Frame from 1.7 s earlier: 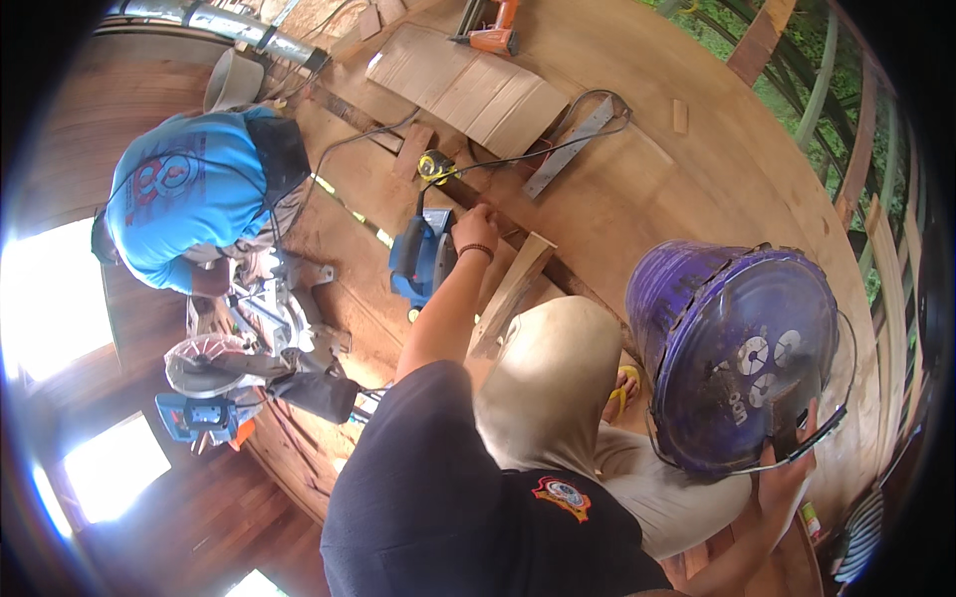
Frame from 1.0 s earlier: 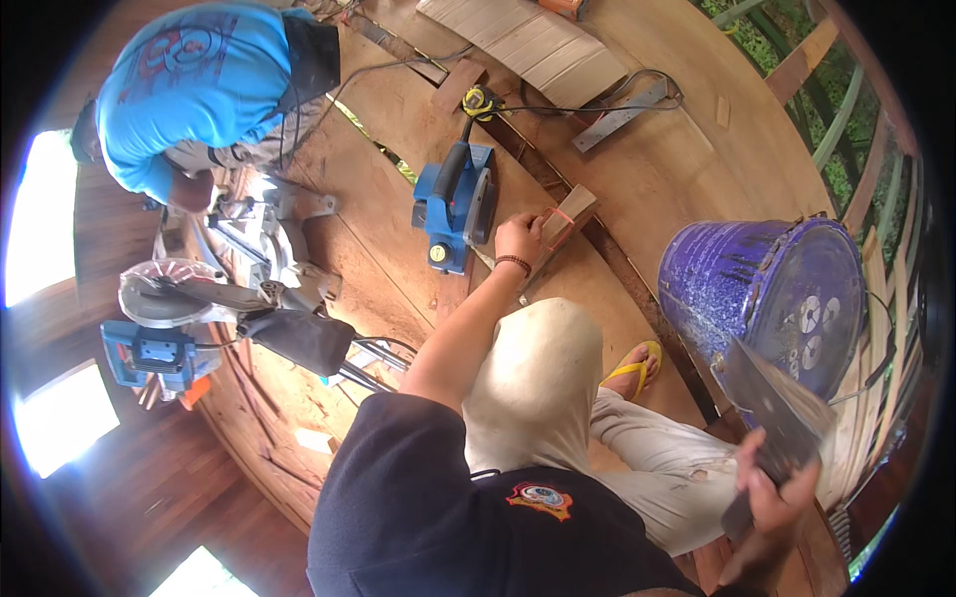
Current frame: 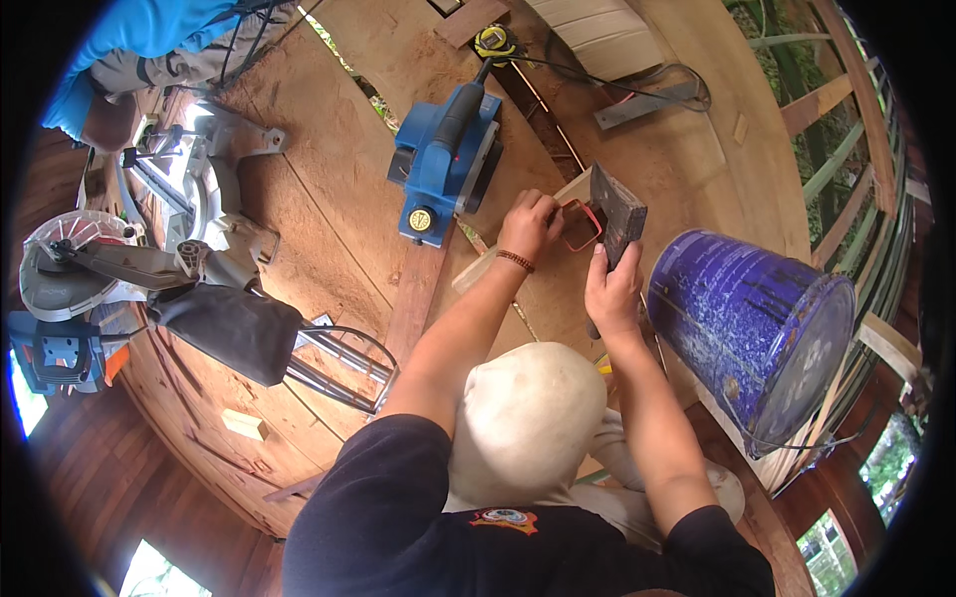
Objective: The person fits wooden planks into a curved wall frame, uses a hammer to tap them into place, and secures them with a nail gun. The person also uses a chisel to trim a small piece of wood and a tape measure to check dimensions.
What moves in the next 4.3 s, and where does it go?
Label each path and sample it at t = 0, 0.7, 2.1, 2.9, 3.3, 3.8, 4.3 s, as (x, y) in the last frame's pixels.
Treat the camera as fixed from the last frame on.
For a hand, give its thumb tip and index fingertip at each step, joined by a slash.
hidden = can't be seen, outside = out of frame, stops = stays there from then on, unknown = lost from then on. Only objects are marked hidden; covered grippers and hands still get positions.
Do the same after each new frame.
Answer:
thin red strip: (584, 219) (570, 224) (543, 208) (549, 211) (557, 204) (554, 207) (566, 208)
left hand: (558, 212)/(554, 209) (558, 211)/(553, 209) (542, 199)/(540, 193) (552, 212)/(554, 203) stops
right hand: (595, 250)/(616, 229) (586, 241)/(606, 226) (601, 271)/(615, 263) (592, 258)/(611, 240) (594, 260)/(613, 240) (591, 261)/(609, 241) (592, 252)/(609, 231)

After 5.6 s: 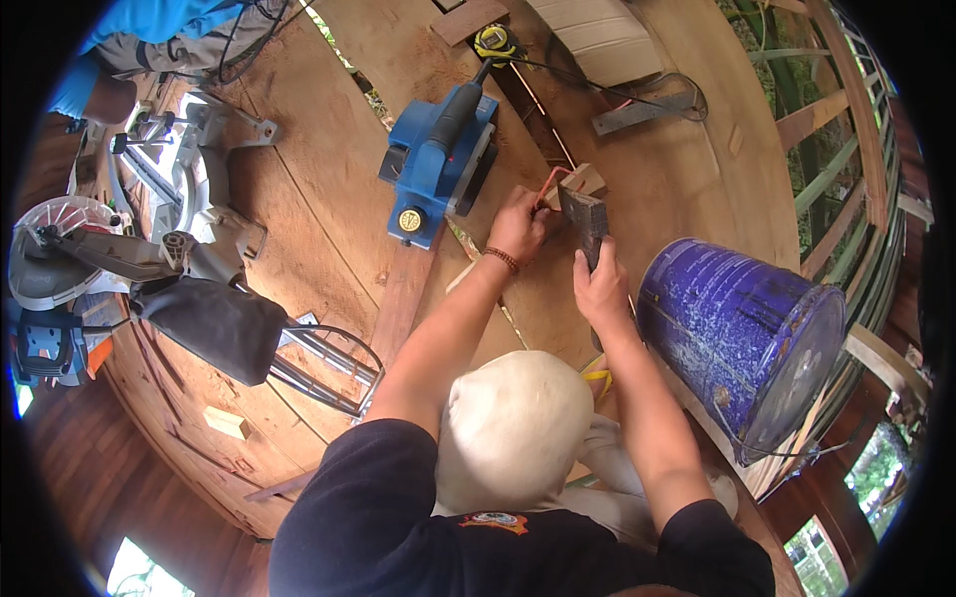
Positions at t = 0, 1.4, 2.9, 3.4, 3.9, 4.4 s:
hatchet with dark handle: (587, 236) (614, 276) (603, 244) (609, 244) (589, 230) (582, 231)
thin red strip: (550, 182) (529, 196) (536, 194) hidden hidden hidden
left hand: (543, 212)/(541, 207) (537, 198)/(531, 194) (515, 224)/(525, 225) (511, 219)/(527, 222) stops
right hand: (581, 256)/(598, 240) (596, 285)/(606, 281) (590, 260)/(604, 243) (589, 259)/(607, 246) (579, 252)/(598, 238) (577, 247)/(593, 234)

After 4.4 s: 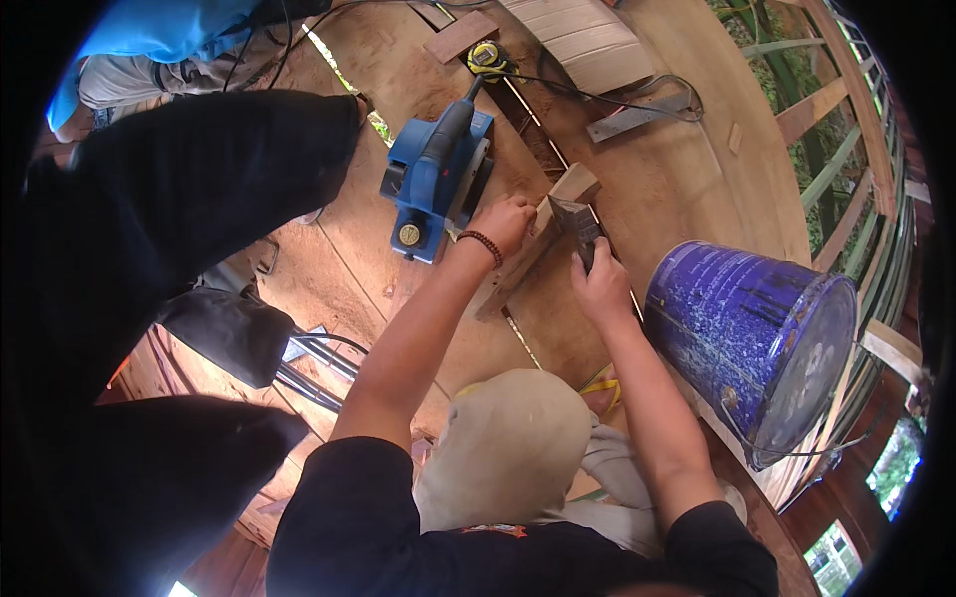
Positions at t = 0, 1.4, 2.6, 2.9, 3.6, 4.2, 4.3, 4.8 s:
hatchet with dark handle: (583, 239) (593, 244) (604, 244) (599, 240) (618, 242) (649, 242) stops
thin red strip: hidden (541, 229) (550, 224) (545, 223) (553, 232) (650, 267) (680, 293) hidden
left hand: (513, 228)/(526, 229) (537, 229)/(534, 228) (535, 226)/(533, 228) (539, 226)/(535, 226) (538, 240)/(533, 244) (614, 267)/(597, 267) (645, 297)/(626, 295) unknown
right hand: (578, 255)/(594, 241) (580, 265)/(597, 251) (582, 258)/(600, 250) (583, 258)/(601, 247) (600, 270)/(624, 250) (695, 271)/(695, 238) (729, 303)/(726, 267) unknown

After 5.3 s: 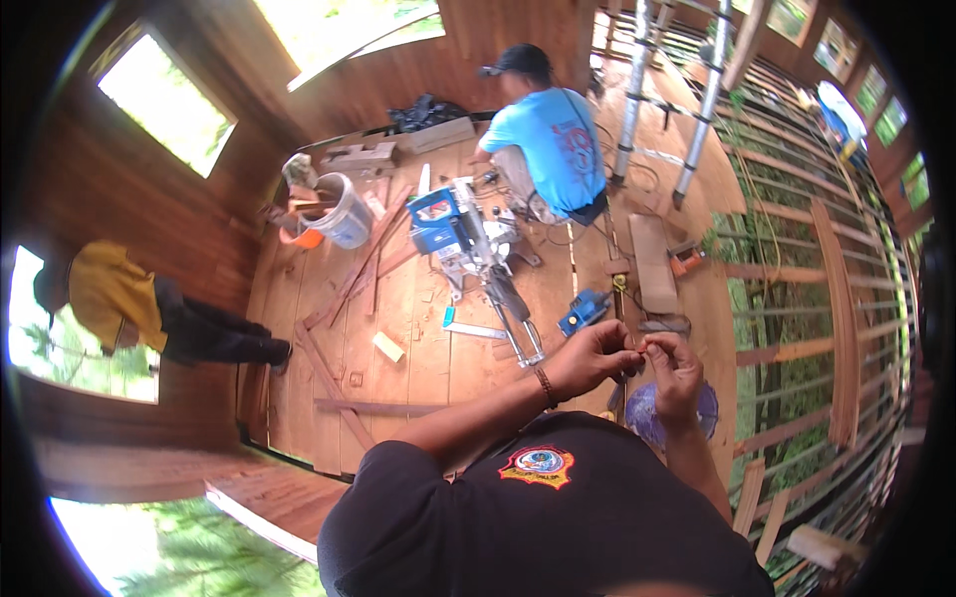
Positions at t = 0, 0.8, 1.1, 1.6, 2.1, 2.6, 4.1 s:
thin red strip: (639, 348) (583, 341) (592, 352) (618, 339) (628, 351) (628, 360) (621, 368)
left hand: (637, 354)/(627, 351) (584, 354)/(573, 349) (587, 359)/(579, 357) (602, 333)/(608, 335) (623, 345)/(622, 351) (622, 363)/(621, 367) (620, 375)/(615, 374)
right hand: (655, 344)/(648, 338) (597, 325)/(592, 332) (598, 336)/(596, 344) (628, 342)/(624, 342) (637, 355)/(637, 351) (636, 362)/(639, 355) (630, 370)/(627, 366)

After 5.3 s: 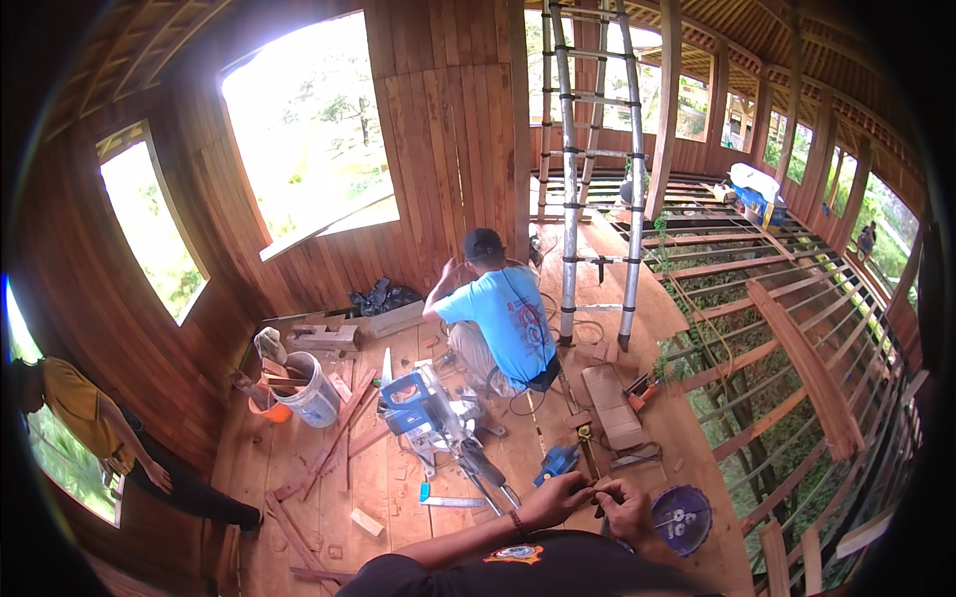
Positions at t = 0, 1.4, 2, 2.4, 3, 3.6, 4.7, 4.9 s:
thin red strip: (593, 488) (605, 482) (611, 491) (642, 504) (727, 542) outside hidden hidden
left hand: (592, 492)/(587, 488) (598, 483)/(594, 475) (607, 485)/(609, 486) (634, 499)/(633, 502) (723, 539)/(725, 537) outside unknown
right hand: (599, 492)/(598, 492) (615, 490)/(606, 481) (621, 495)/(618, 486) (648, 515)/(649, 508) (725, 555)/(726, 551) outside unknown

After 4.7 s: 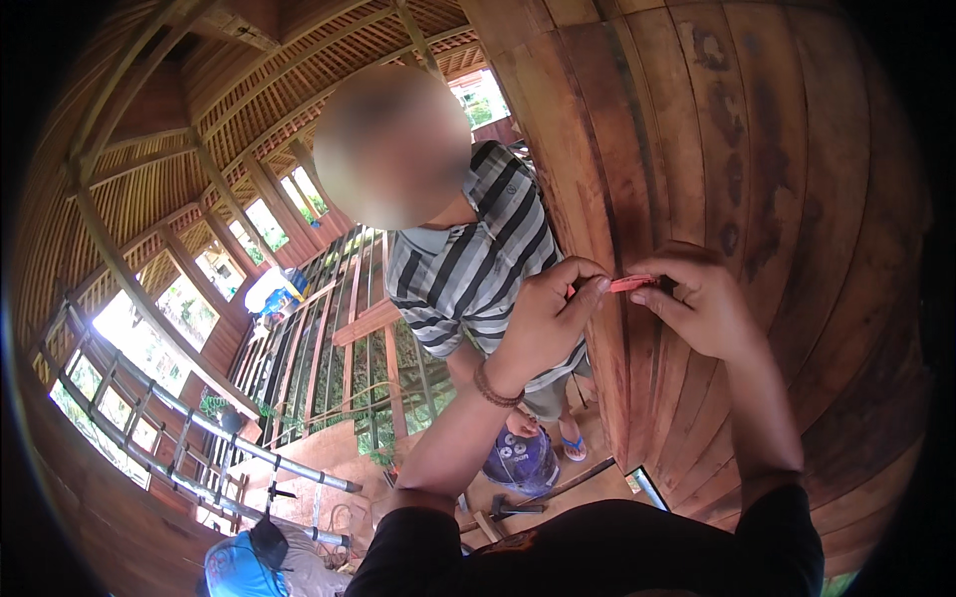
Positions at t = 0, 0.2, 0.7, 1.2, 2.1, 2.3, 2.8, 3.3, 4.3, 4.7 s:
thin red strip: (629, 284) (637, 284) (614, 250) (607, 215) (621, 61) (620, 20) hidden hidden hidden hidden
left hand: (601, 285)/(602, 282) (622, 293)/(619, 285) (607, 261)/(601, 256) (604, 224)/(589, 236) (594, 88)/(583, 83) (557, 38)/(536, 29) (557, 29)/(524, 21) stops
right hand: (642, 289)/(637, 271) (654, 294)/(647, 277) (639, 249)/(639, 242) (630, 214)/(633, 207) (644, 30)/(631, 21) outside outside outside outside outside

